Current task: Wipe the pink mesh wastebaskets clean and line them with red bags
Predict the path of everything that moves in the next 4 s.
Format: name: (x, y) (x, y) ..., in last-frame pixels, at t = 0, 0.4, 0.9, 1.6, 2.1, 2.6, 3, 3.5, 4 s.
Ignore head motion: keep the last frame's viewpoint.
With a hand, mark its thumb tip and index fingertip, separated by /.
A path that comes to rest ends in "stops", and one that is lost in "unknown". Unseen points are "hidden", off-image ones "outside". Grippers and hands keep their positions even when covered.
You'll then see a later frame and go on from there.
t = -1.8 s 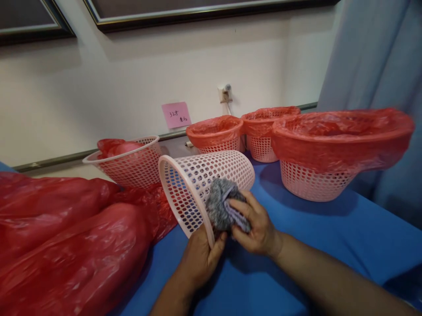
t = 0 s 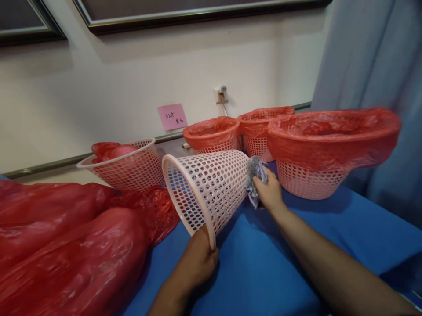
pink mesh wastebasket: (207, 187) (209, 187) (208, 186) (206, 189) (211, 186) (208, 184) (197, 189) (213, 186) (217, 181)
gray cleaning cloth: (256, 179) (237, 185) (223, 211) (248, 175) (261, 177) (232, 189) (228, 194) (235, 185) (212, 218)
left hand: (211, 254)/(229, 217) (215, 246)/(228, 219) (224, 243)/(231, 221) (221, 238)/(230, 219) (214, 245)/(232, 216) (212, 238)/(226, 219) (217, 231)/(215, 208) (207, 233)/(217, 222) (221, 235)/(229, 220)
right hand: (255, 177)/(256, 165) (242, 198)/(238, 178) (232, 233)/(220, 212) (249, 188)/(249, 170) (258, 175)/(259, 165) (238, 203)/(234, 182) (233, 209)/(227, 188) (242, 202)/(237, 180) (220, 247)/(210, 220)

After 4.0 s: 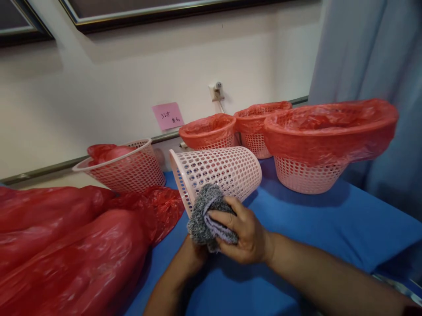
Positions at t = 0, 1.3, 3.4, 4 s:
gray cleaning cloth: (209, 218) (225, 194) (215, 212) (249, 173)
left hand: (219, 233)/(227, 219) (217, 235)/(223, 214) (219, 237)/(224, 215) (214, 242)/(231, 224)
right hand: (218, 246)/(206, 220) (231, 211)/(223, 190) (226, 230)/(218, 204) (246, 187)/(246, 168)

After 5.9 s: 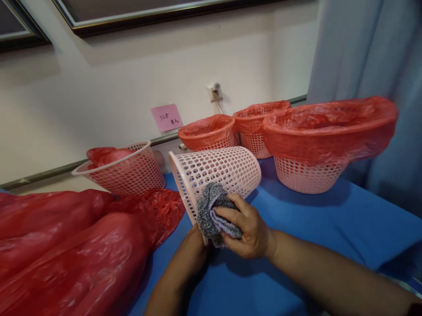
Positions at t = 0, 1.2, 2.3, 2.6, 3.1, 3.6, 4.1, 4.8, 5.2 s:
pink mesh wastebasket: (214, 180) (209, 187) (206, 189) (196, 187) (202, 188) (207, 185) (201, 186) (179, 189) (186, 181)
gray cleaning cloth: (216, 213) (226, 195) (233, 184) (219, 204) (244, 181) (257, 176) (250, 175) (242, 196) (241, 177)
left hand: (222, 232)/(228, 217) (222, 239)/(231, 217) (228, 248)/(228, 216) (205, 228)/(211, 214) (217, 240)/(231, 214) (221, 235)/(233, 214) (193, 231)/(193, 219) (187, 179)/(182, 164) (208, 163)/(206, 160)
right hand: (224, 233)/(215, 209) (237, 207)/(230, 186) (239, 197)/(234, 177) (230, 218)/(218, 198) (245, 186)/(244, 170) (255, 173)/(255, 163) (252, 179)/(251, 164) (242, 188)/(237, 182) (243, 181)/(243, 165)

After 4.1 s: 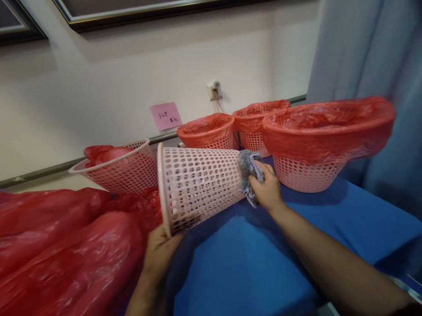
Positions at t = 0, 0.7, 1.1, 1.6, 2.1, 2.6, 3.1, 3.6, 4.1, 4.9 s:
pink mesh wastebasket: (200, 184) (178, 187) (185, 179) stops
gray cleaning cloth: (249, 174) (241, 194) (241, 175) (239, 176) (241, 181) (238, 189) (235, 206) (231, 213) (234, 227) (239, 200)
left hand: (192, 229)/(192, 217) (186, 177)/(181, 161) (207, 161)/(206, 158) (207, 160)/(206, 157) (206, 160)/(205, 157) (204, 162)/(204, 158) (204, 161)/(204, 158) (203, 161)/(203, 158) stops
right hand: (251, 177)/(250, 163) (241, 186)/(236, 180) (242, 180)/(242, 164) (239, 182)/(237, 168) (243, 182)/(241, 170) (242, 193)/(237, 182) (242, 206)/(234, 202) (237, 215)/(230, 209) (231, 221)/(227, 214) (237, 195)/(236, 188)

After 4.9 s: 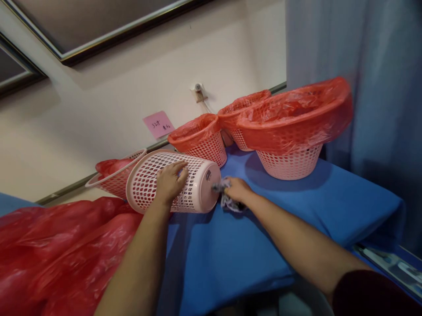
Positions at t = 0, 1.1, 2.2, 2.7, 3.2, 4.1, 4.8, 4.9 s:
gray cleaning cloth: (227, 196) (220, 184) (225, 174) (224, 183) (222, 196) (219, 190) (221, 221) (221, 218)
left hand: (186, 168)/(188, 164) (189, 171)/(191, 164) (203, 177)/(203, 165) (200, 174)/(203, 165) stops
right hand: (225, 191)/(224, 184) (221, 190)/(218, 180) (223, 178)/(227, 164) (225, 187)/(225, 175) (224, 198)/(221, 194) (220, 196)/(218, 184) (219, 221)/(217, 216) (220, 215)/(219, 212)

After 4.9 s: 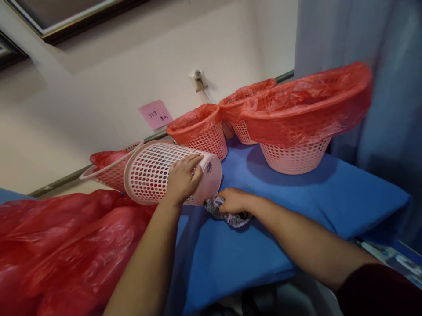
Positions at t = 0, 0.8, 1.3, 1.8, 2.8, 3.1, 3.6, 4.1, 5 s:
gray cleaning cloth: (222, 212) (225, 165) (224, 177) (222, 201) (213, 170) (220, 181) (217, 201) (212, 209) (229, 174)
right hand: (221, 209)/(219, 206) (226, 174)/(225, 159) (228, 180)/(225, 171) (224, 201)/(221, 197) (219, 185)/(211, 171) (226, 185)/(221, 175) (225, 204)/(217, 201) (219, 213)/(211, 207) (226, 180)/(226, 170)

